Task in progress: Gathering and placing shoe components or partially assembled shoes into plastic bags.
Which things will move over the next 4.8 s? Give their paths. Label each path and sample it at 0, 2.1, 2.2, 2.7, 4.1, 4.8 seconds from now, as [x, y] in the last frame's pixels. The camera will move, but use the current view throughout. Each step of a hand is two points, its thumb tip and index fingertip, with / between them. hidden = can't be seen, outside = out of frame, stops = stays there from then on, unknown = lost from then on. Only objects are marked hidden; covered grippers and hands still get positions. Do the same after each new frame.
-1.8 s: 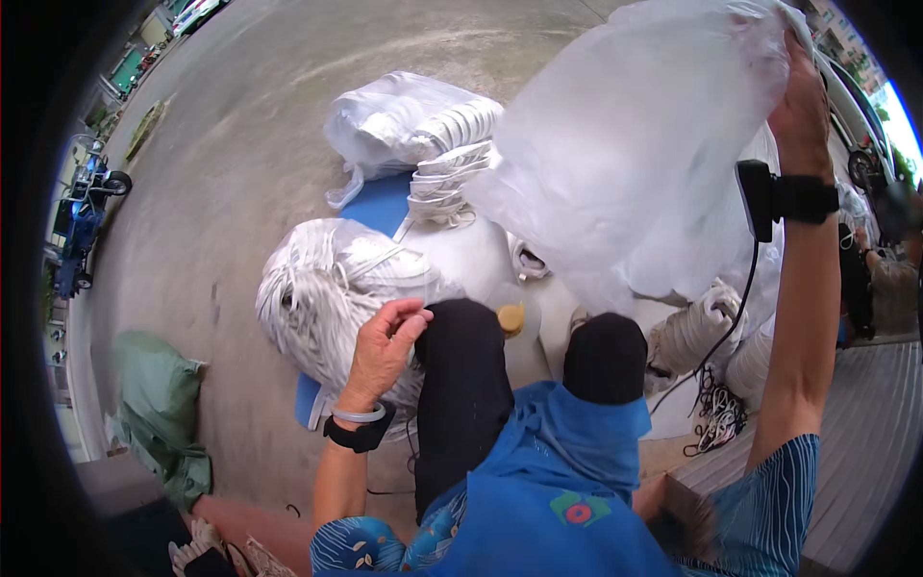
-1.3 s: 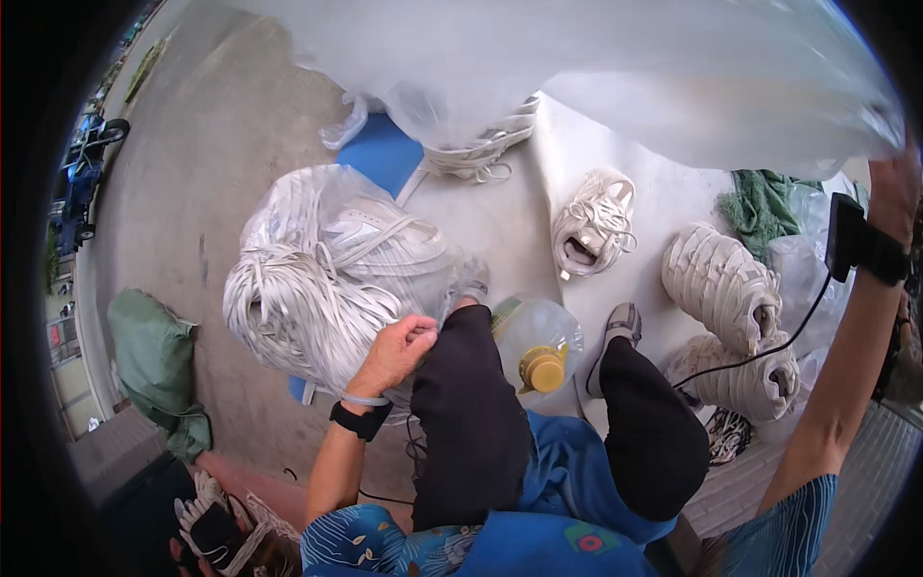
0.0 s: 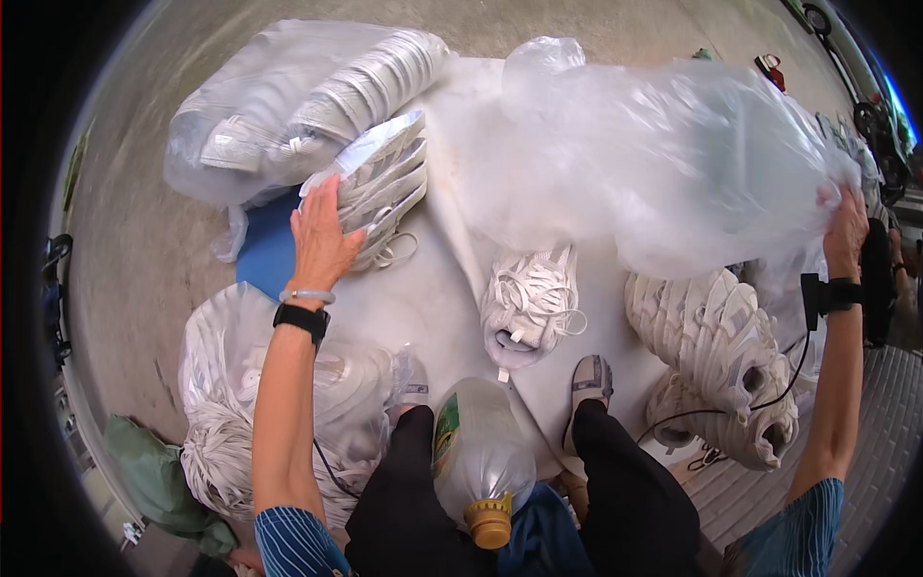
large clear plastic bag: [649, 166] [610, 178] stops
stack of white shoe uppers with paper slip: [372, 190] hidden hidden [520, 281] [480, 344] [490, 348]
small stack of laced white shoe uppers: [529, 306] [523, 374] [547, 373] [549, 331] hidden hidden
left hand: [355, 230]/[332, 179] [456, 359]/[501, 322] [489, 370]/[525, 328] [516, 321]/[496, 293] [354, 362]/[359, 340] [390, 363]/[394, 352]
right hand: [845, 188]/[846, 175] [603, 389]/[597, 336] [621, 356]/[611, 308] [602, 319]/[601, 292] [543, 342]/[537, 326] [544, 320]/[532, 311]

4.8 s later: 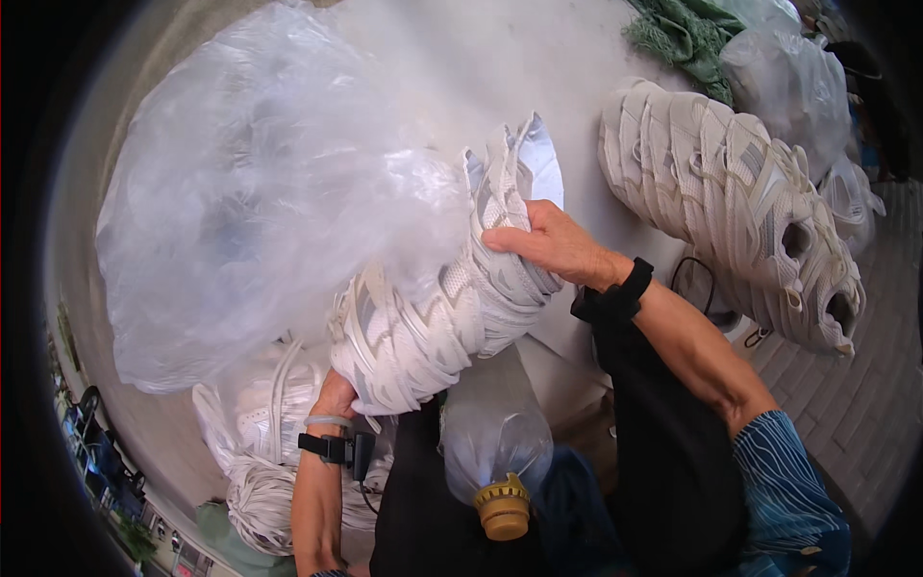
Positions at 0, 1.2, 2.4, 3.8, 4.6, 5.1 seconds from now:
stack of white shoe uppers with paper slip: [454, 296] [477, 267] [448, 289] [456, 287] [457, 285] [455, 279]
left hand: [367, 351]/[373, 336] [373, 374]/[375, 358] [406, 369]/[391, 340] [404, 369]/[388, 346] [395, 368]/[382, 358] [407, 371]/[384, 349]
right hand: [491, 242]/[481, 235] [501, 282]/[511, 222] [474, 290]/[487, 226] [497, 287]/[492, 249] [471, 356]/[471, 339] [468, 375]/[478, 350]

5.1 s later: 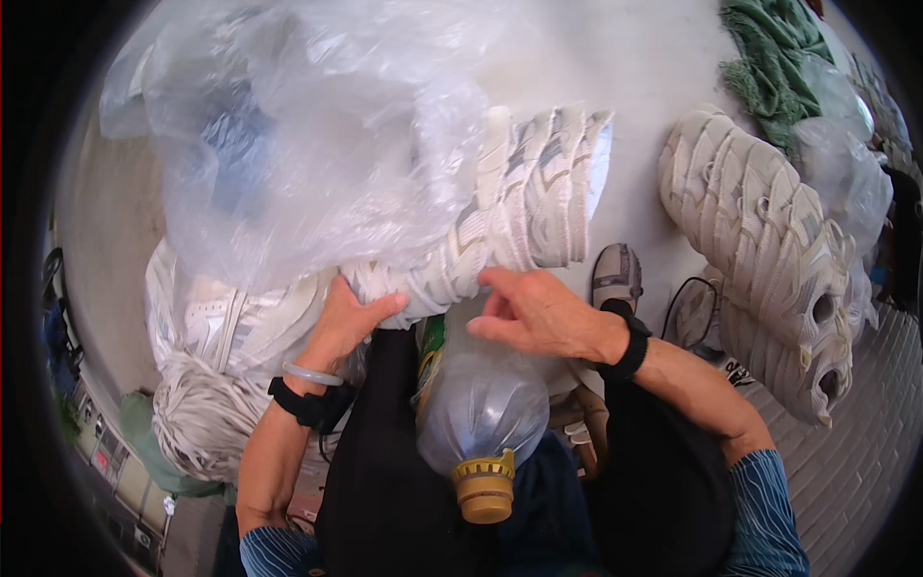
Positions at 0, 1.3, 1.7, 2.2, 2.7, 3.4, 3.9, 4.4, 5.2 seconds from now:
large clear plastic bag: [317, 144] [317, 144] [317, 144] [317, 144] [317, 144] [317, 144] [317, 144] [317, 144] [224, 102]
left hand: [400, 299]/[377, 267] [378, 298]/[354, 263] [417, 296]/[387, 241] [401, 295]/[382, 270] [401, 292]/[382, 258] [422, 281]/[395, 247] [390, 286]/[364, 252] [378, 289]/[373, 220] [351, 224]/[344, 207]
right hand: [478, 323]/[493, 299] [523, 247]/[527, 205] [510, 266]/[515, 219] [542, 244]/[538, 227] [522, 267]/[541, 202] [522, 254]/[543, 200] [523, 250]/[540, 203] [521, 262]/[525, 222] [526, 261]/[527, 219]

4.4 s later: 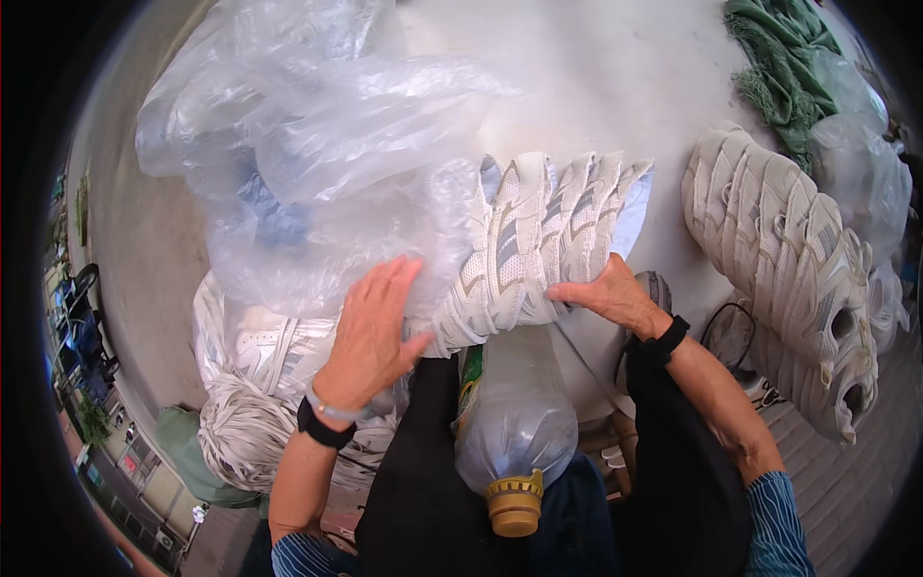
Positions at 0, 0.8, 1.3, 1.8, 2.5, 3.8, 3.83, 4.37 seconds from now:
large clear plastic bag: [332, 188] [264, 152] [263, 193] [268, 207] [256, 237] [270, 226] [278, 222] [223, 262]
stack of white shoe uppers with paper slip: [534, 245] [518, 249] [516, 245] [526, 241] [489, 282] [588, 205] stops
left hand: [418, 324]/[411, 261] [391, 262]/[385, 246] [371, 268]/[364, 254] [410, 249]/[418, 248] [361, 282]/[383, 267] [256, 319]/[241, 292] [256, 319]/[245, 298] unknown
right hand: [552, 296]/[556, 256] [557, 294]/[557, 253] [542, 313]/[544, 261] [555, 284]/[553, 245] [566, 307]/[549, 233] [572, 243]/[565, 189] [567, 248]/[558, 198] [433, 397]/[396, 337]

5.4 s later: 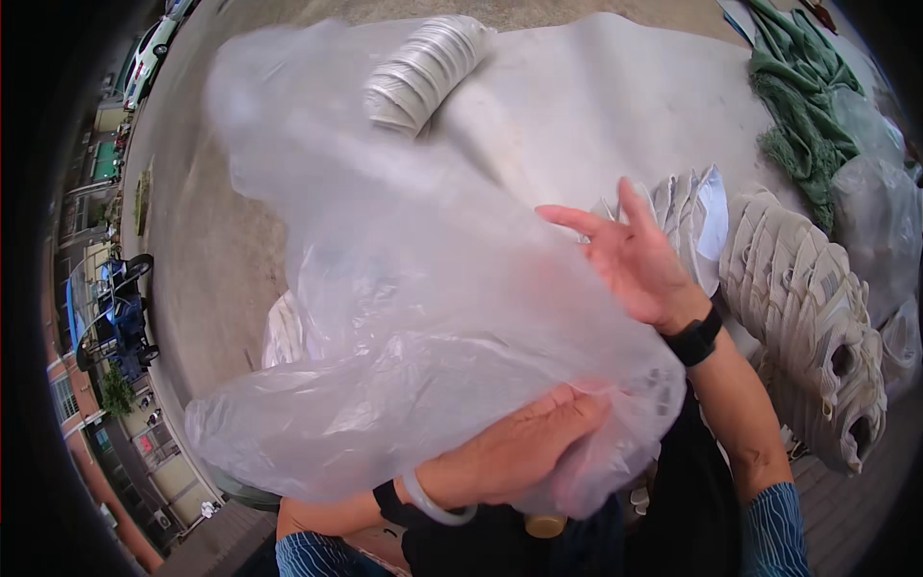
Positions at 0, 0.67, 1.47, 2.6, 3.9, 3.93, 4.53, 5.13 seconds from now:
large clear plastic bag: [425, 310] [383, 370] [538, 256] [431, 293] [417, 253] [419, 253] [294, 332] [361, 321]
left hand: [596, 400]/[622, 399] [584, 419]/[605, 413] [403, 341]/[422, 326] [470, 407]/[480, 366] [272, 382]/[281, 362] [272, 384]/[282, 363] [222, 407]/[235, 355] [342, 407]/[431, 347]
right hand: [591, 200]/[531, 226] [543, 280]/[527, 287] [737, 143]/[718, 125] [580, 207]/[566, 208] [630, 181]/[613, 177] [640, 172]/[621, 165] [490, 315]/[458, 267] [395, 336]/[388, 291]

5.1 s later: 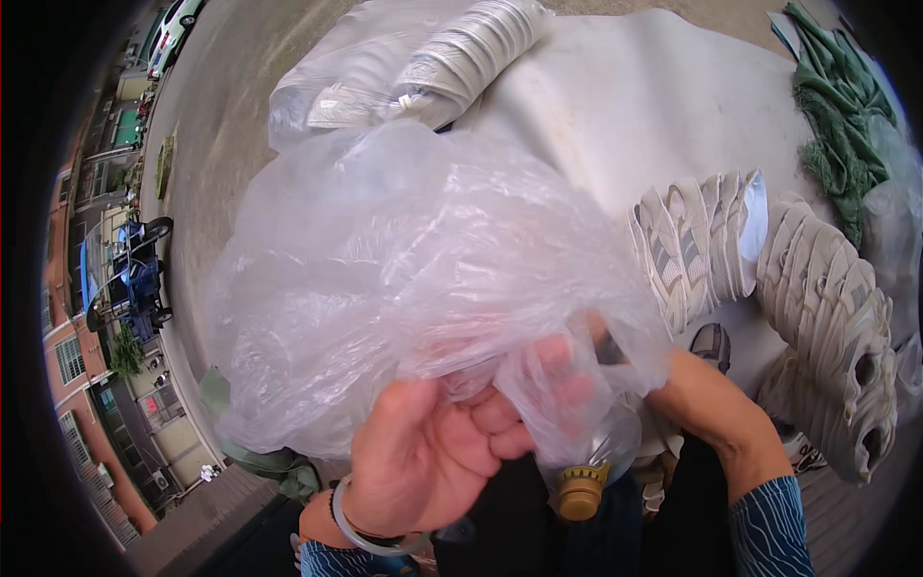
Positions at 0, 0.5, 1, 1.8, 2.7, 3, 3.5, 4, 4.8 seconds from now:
large clear plastic bag: [418, 281] [505, 200] [480, 256] [503, 320] [437, 406] [428, 364] [532, 207] [531, 235] [490, 266]
left hand: [411, 371]/[509, 310] [183, 296]/[202, 245] [194, 288]/[208, 278] [211, 425]/[220, 401] [290, 460]/[291, 443] [269, 447]/[278, 431] [356, 332]/[373, 329] [334, 259]/[422, 216] [403, 291]/[364, 246]
right hand: [448, 302]/[442, 254] [751, 92]/[761, 62] [721, 117]/[748, 75] [723, 230]/[702, 220] [654, 541]/[604, 534] [634, 358]/[608, 337] [745, 106]/[755, 112] [518, 348]/[525, 336] [701, 261]/[713, 245]

